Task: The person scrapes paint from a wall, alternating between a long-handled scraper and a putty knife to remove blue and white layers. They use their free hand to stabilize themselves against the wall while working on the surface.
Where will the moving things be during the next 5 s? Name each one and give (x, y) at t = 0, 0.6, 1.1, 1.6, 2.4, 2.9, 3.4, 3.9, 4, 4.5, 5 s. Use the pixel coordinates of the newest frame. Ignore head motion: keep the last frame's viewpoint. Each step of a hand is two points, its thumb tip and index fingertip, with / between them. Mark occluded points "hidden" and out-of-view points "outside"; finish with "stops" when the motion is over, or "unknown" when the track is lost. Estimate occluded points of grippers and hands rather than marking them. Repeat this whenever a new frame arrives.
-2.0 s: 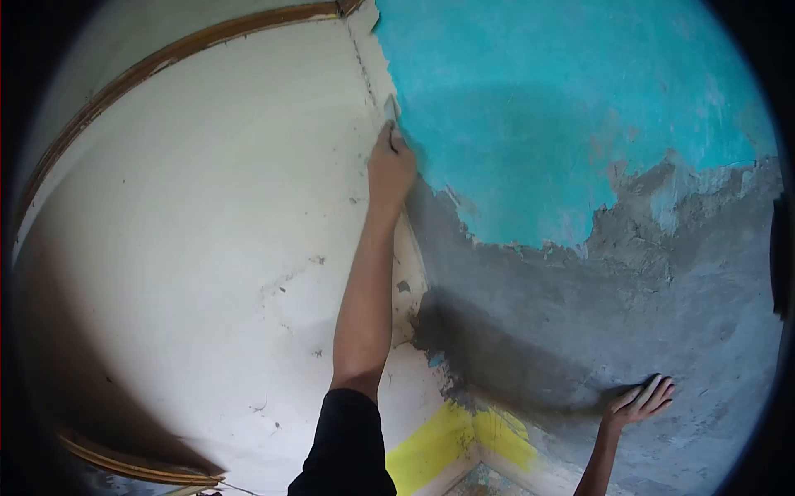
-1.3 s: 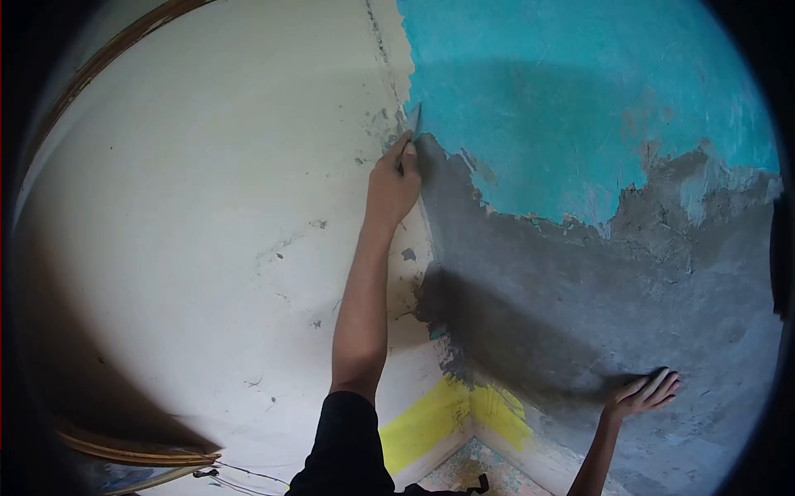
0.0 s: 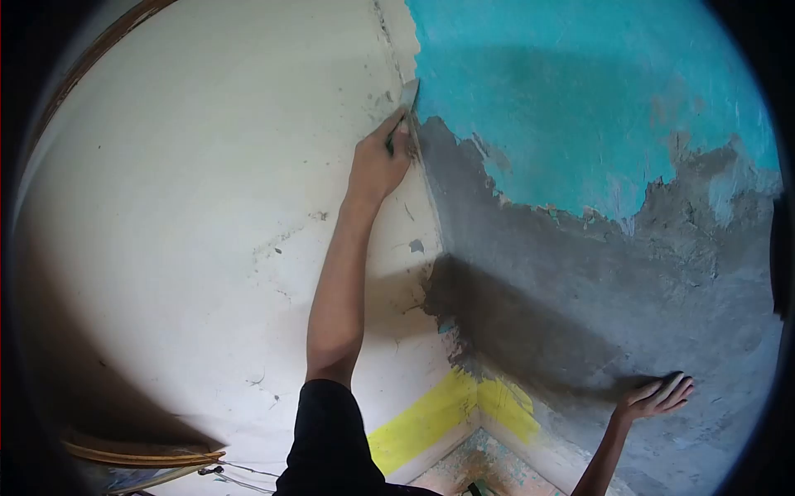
metal putty knife with green handle: (406, 103) (412, 108) (408, 101) (406, 86) (406, 82) (407, 80) (409, 65) (398, 42) (393, 32) (388, 3) (399, 21)
left hand: (403, 132)/(401, 113) (406, 132)/(403, 114) (401, 130)/(401, 115) (403, 117)/(403, 102) (402, 110)/(398, 93) (401, 102)/(400, 83) (408, 88)/(406, 73) (400, 58)/(394, 47) (399, 52)/(392, 42) (390, 23)/(384, 16) (396, 35)/(393, 32)

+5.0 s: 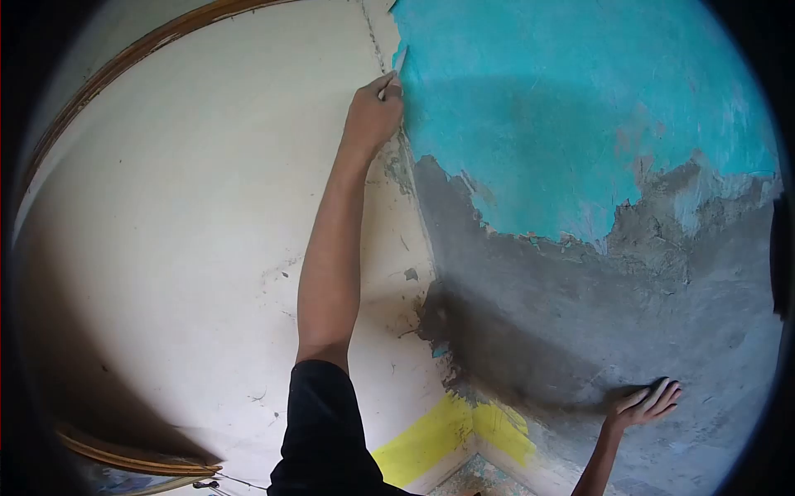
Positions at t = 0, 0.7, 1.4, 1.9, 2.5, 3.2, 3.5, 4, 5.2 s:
metal putty knife with green handle: (397, 68) (379, 51) (383, 0) (420, 121) (408, 153) (406, 128) (404, 129) (404, 120) (409, 111)
left hand: (394, 82)/(392, 77) (381, 59)/(381, 53) (396, 9)/(385, 5) (421, 151)/(410, 131) (407, 177)/(401, 162) (406, 154)/(402, 140) (401, 151)/(398, 138) (404, 138)/(400, 126) (407, 130)/(403, 117)

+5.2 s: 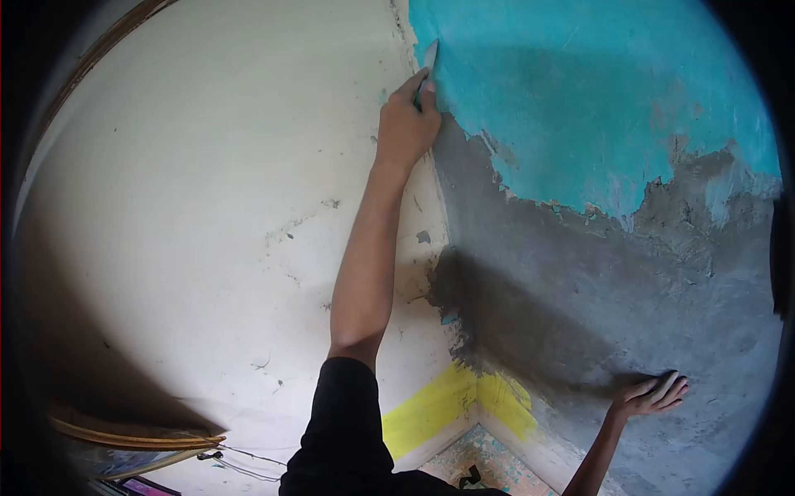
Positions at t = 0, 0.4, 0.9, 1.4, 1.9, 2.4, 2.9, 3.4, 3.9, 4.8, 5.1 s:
metal putty knife with green handle: (427, 64) (411, 51) (412, 50) (412, 60) (417, 83) (411, 69) (419, 85) (406, 49) (409, 54) (402, 34) (417, 24)
left hand: (425, 84)/(421, 71) (416, 73)/(411, 62) (417, 68)/(412, 57) (417, 84)/(409, 72) (418, 113)/(414, 97) (411, 93)/(407, 78) (416, 108)/(411, 91) (406, 74)/(401, 62) (406, 73)/(400, 61) (403, 46)/(399, 38) (411, 39)/(405, 34)

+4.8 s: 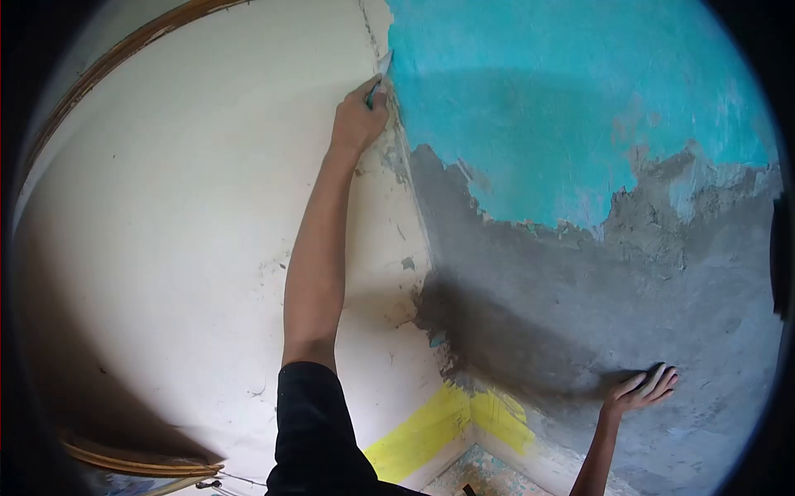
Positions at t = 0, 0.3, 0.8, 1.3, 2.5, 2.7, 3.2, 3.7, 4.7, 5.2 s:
metal putty knife with green handle: (383, 71) (396, 61) (391, 36) (410, 63) (386, 25) (379, 27) (362, 30) (367, 26) (371, 15) (348, 25)
left hand: (384, 83)/(380, 75) (391, 77)/(385, 71) (398, 51)/(398, 54) (424, 87)/(409, 81) (582, 360)/(530, 337) stops
right hand: (645, 374)/(667, 363) (644, 376)/(666, 365) (645, 375)/(667, 365) (644, 373)/(666, 364) (409, 15)/(397, 11) (392, 16)/(391, 13) (381, 25)/(388, 18) (385, 20)/(390, 9) (392, 12)/(398, 6) (354, 21)/(353, 10)

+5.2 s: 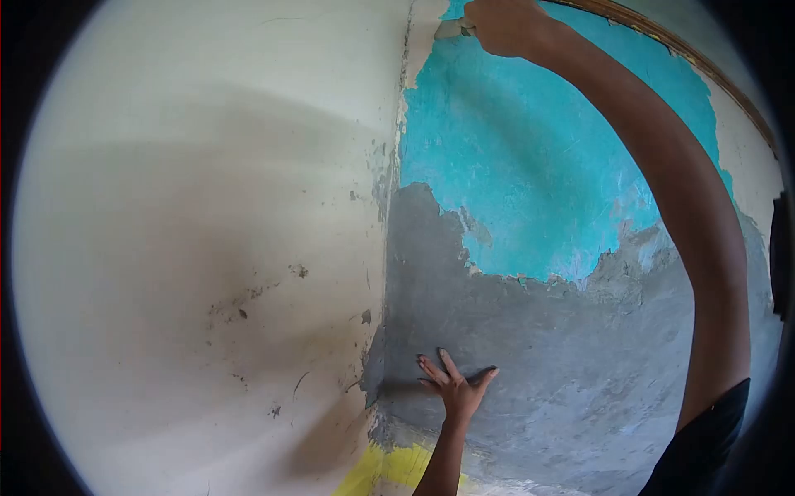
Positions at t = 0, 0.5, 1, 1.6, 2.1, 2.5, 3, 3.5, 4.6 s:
metal putty knife with green handle: (453, 29) (460, 23) (456, 6) (466, 5) (461, 11) (450, 12) (462, 9) (476, 7) (448, 9)
right hand: (471, 30)/(467, 19) (494, 26)/(497, 23) (494, 11)/(492, 10) (511, 4)/(502, 2) (501, 7)/(484, 5) (490, 4)/(484, 4) (495, 12)/(491, 8) (504, 27)/(500, 18) (467, 21)/(464, 16)

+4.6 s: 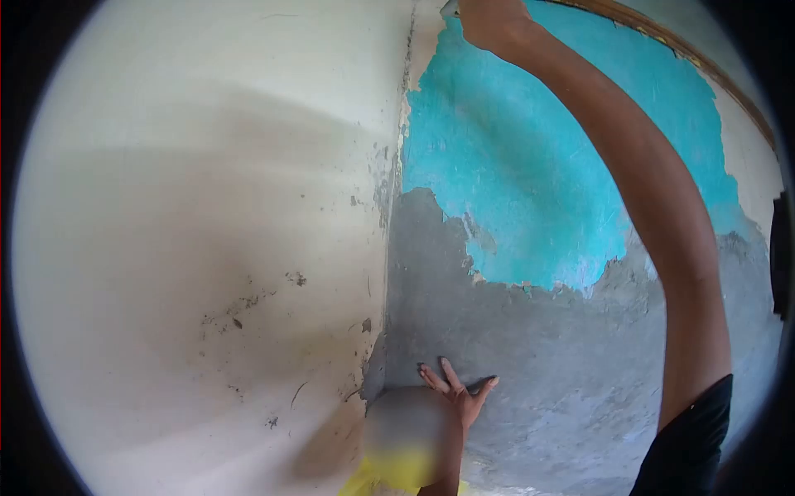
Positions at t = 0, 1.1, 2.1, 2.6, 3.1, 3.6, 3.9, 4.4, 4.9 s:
metal putty knife with green handle: (452, 9) (447, 11) (458, 13) (459, 10) (457, 12) (433, 16) (474, 22) (453, 16) (452, 20)
right hand: (472, 21)/(469, 16) (461, 22)/(450, 13) (488, 20)/(498, 18) (486, 16)/(495, 14) (471, 15)/(480, 8) (456, 22)/(454, 15) (494, 28)/(483, 19) (484, 25)/(471, 20) (486, 22)/(482, 18)

